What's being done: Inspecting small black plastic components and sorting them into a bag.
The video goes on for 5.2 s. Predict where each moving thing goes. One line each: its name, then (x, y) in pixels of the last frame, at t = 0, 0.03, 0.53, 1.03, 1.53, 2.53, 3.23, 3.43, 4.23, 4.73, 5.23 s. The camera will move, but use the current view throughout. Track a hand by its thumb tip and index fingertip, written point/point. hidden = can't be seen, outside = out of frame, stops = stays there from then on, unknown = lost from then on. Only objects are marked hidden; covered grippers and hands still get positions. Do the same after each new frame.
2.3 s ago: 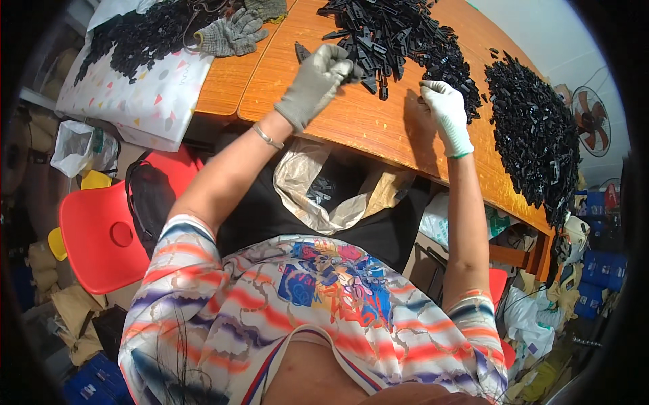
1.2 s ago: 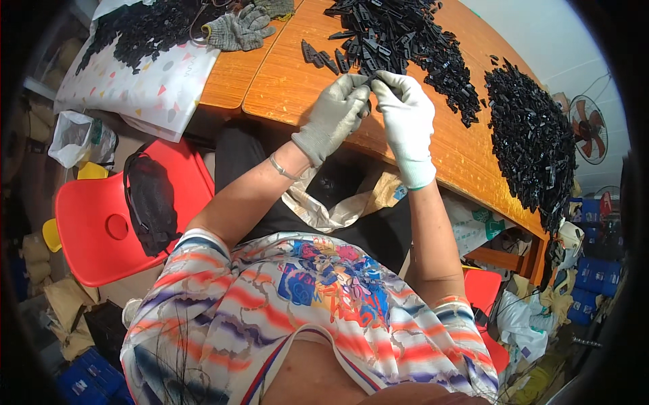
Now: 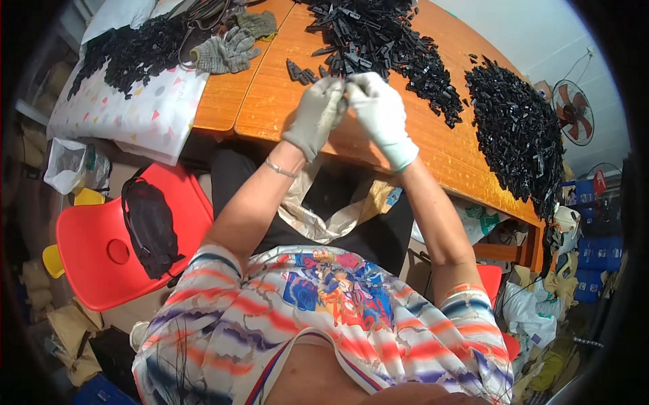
long black plastic clip: (344, 84) (348, 81) (351, 125) hidden hidden hidden hidden hidden hidden hidden hidden
long black plastic clip: (293, 70) (293, 70) (293, 70) (293, 70) hidden hidden (317, 76) (333, 86) (343, 94) stops
long black plastic clip: (303, 77) (303, 77) (303, 77) (303, 77) (303, 77) (317, 97) stops
small black plastic piece: hidden hidden hidden hidden hidden (415, 108) (370, 90) (342, 80) (352, 90) stops
left hand: (341, 81)/(349, 91) (344, 79)/(352, 87) (346, 125)/(355, 118) (324, 177)/(328, 164) (291, 69)/(298, 59) (313, 85)/(305, 80) (313, 83)/(307, 77) (338, 93)/(337, 82) (338, 95)/(346, 98) stops
right hand: (351, 84)/(352, 80) (355, 80)/(354, 77) (353, 121)/(347, 128) (410, 98)/(408, 93) (401, 81)/(407, 81) (417, 111)/(417, 109) (374, 92)/(371, 94) (349, 86)/(343, 81) (359, 91)/(359, 82) (357, 90)/(354, 81) (356, 94)/(353, 88)

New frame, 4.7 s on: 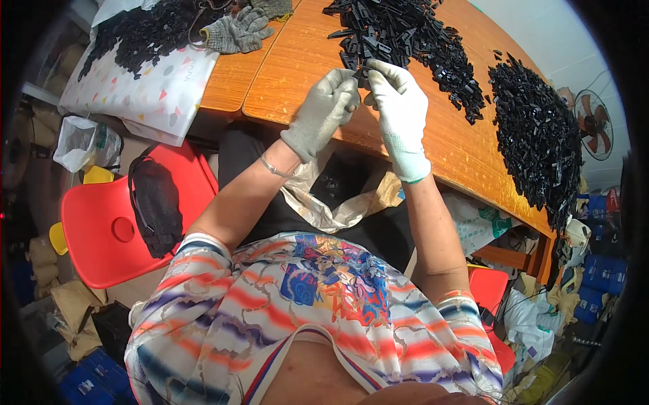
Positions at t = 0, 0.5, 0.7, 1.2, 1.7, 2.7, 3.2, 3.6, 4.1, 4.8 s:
long black plastic clip: (358, 76) (359, 76) (351, 90) (351, 91) (357, 79) (352, 81) (363, 115) (352, 161) hidden hidden
left hand: (354, 81)/(362, 81) (352, 82)/(361, 82) (342, 77)/(361, 83) (344, 80)/(358, 91) (350, 81)/(360, 84) (348, 77)/(354, 89) (362, 110)/(367, 100) (346, 161)/(356, 144) (332, 81)/(321, 76) (334, 93)/(326, 86)
right hand: (373, 75)/(371, 66) (371, 79)/(369, 73) (374, 76)/(372, 70) (373, 76)/(369, 69) (367, 79)/(365, 72) (356, 85)/(359, 80) (379, 111)/(363, 105) (356, 157)/(353, 162) (427, 121)/(424, 122) (450, 105)/(457, 107)

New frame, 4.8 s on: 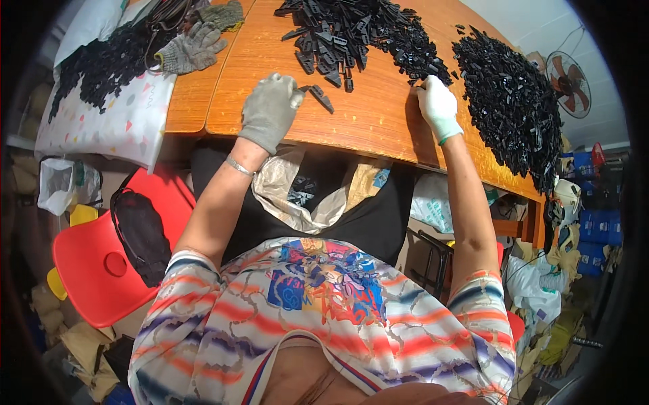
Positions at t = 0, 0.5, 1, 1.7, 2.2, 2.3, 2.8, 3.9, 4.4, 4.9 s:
long black plastic clip: (302, 90) (304, 90) (317, 95) (314, 98) (329, 97) (332, 105) (320, 158) hidden hidden hidden
long black plastic clip: (321, 98) (321, 98) (321, 98) (321, 98) (321, 98) (321, 98) (321, 98) (324, 100) (299, 103) (308, 94)
small black plastic piece: (419, 85) (342, 89) (326, 83) (320, 91) (338, 81) (340, 83) hidden hidden hidden hidden
small black plastic piece: hidden hidden hidden hidden hidden hidden hidden hidden (355, 82) (330, 78)
left hand: (297, 94)/(288, 88) (296, 85)/(305, 85) (308, 95)/(322, 94) (311, 99)/(320, 105) (326, 87)/(334, 94) (329, 98)/(337, 99) (320, 156)/(331, 142) (327, 99)/(325, 85) (304, 83)/(322, 79) (321, 93)/(330, 89)
right hand: (418, 87)/(426, 88) (344, 91)/(343, 96) (335, 88)/(331, 76) (320, 100)/(324, 93) (344, 84)/(341, 82) (359, 82)/(351, 82) (324, 152)/(325, 161) (419, 81)/(421, 83) (358, 80)/(358, 89) (338, 79)/(334, 73)

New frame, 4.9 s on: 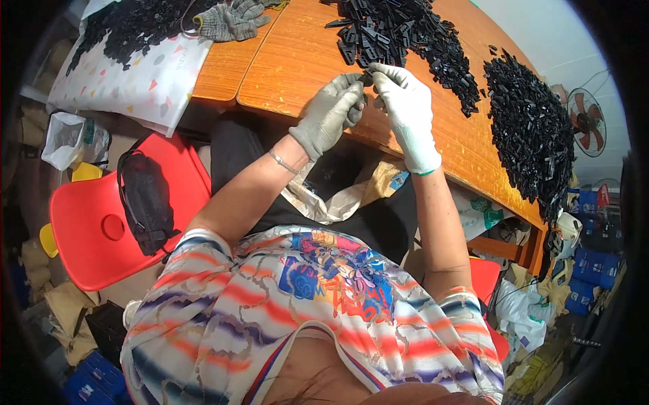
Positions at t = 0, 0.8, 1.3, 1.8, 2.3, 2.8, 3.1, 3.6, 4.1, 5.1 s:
long black plastic clip: (365, 80) (369, 90) (377, 87) (373, 87) (374, 81) (376, 97) (366, 130) hidden hidden hidden
small black plastic piece: (370, 73) (373, 87) (381, 83) (377, 85) (378, 78) (384, 95) hidden hidden hidden hidden
small black plastic piece: hidden hidden hidden hidden hidden hidden hidden hidden (440, 98) (408, 106)
left hand: (359, 85)/(367, 83) (364, 88)/(368, 97) (377, 85)/(377, 95) (368, 85)/(367, 93) (370, 78)/(369, 91) (366, 90)/(373, 95) (361, 124)/(373, 130) (331, 162)/(337, 152) (358, 66)/(364, 58) (359, 74)/(376, 74)
right hand: (378, 75)/(373, 69) (368, 93)/(374, 87) (381, 87)/(385, 83) (371, 90)/(381, 88) (381, 86)/(383, 86) (396, 95)/(382, 99) (370, 123)/(368, 132) (450, 121)/(444, 122) (437, 100)/(438, 98) (410, 108)/(409, 111)

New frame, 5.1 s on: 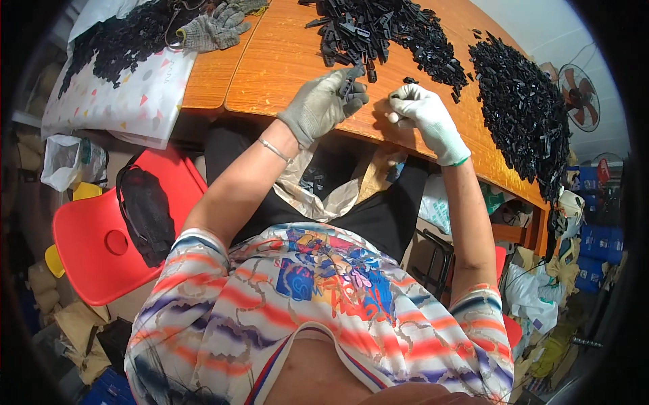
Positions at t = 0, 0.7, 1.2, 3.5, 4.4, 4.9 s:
long black plastic clip: (352, 79) (356, 81) (360, 81) (364, 105) hidden hidden
small black plastic piece: (392, 96) (363, 76) (364, 76) hidden hidden hidden
left hand: (340, 70)/(358, 68) (350, 77)/(360, 86) (356, 81)/(360, 90) (359, 97)/(373, 99) (335, 58)/(338, 49) (337, 58)/(339, 51)
right hand: (394, 98)/(395, 101) (370, 78)/(367, 73) (371, 78)/(369, 71) (369, 101)/(363, 103) (403, 81)/(417, 85) (417, 87)/(422, 84)

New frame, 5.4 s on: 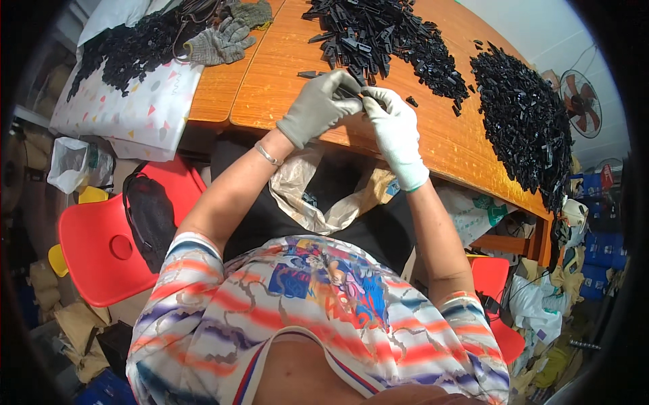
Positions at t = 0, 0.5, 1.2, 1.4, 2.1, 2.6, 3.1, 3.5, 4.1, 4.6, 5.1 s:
long black plastic clip: (348, 92) (353, 96) (348, 95) (344, 90) (353, 90) (355, 90) (358, 92) (358, 94) (372, 97) (359, 126) hidden
left hand: (358, 102)/(357, 90) (345, 84)/(355, 85) (359, 99)/(358, 105) (355, 97)/(354, 104) (346, 92)/(358, 96) (350, 94)/(358, 98) (353, 95)/(360, 98) (355, 94)/(359, 104) (364, 94)/(370, 102) (353, 128)/(364, 123) (316, 114)/(320, 96)
right hand: (364, 100)/(364, 93) (372, 96)/(370, 89) (372, 98)/(367, 102) (368, 106)/(372, 91) (369, 91)/(367, 83) (368, 93)/(366, 84) (365, 94)/(366, 85) (360, 100)/(365, 95) (383, 91)/(381, 89) (362, 125)/(357, 133) (410, 98)/(410, 91)

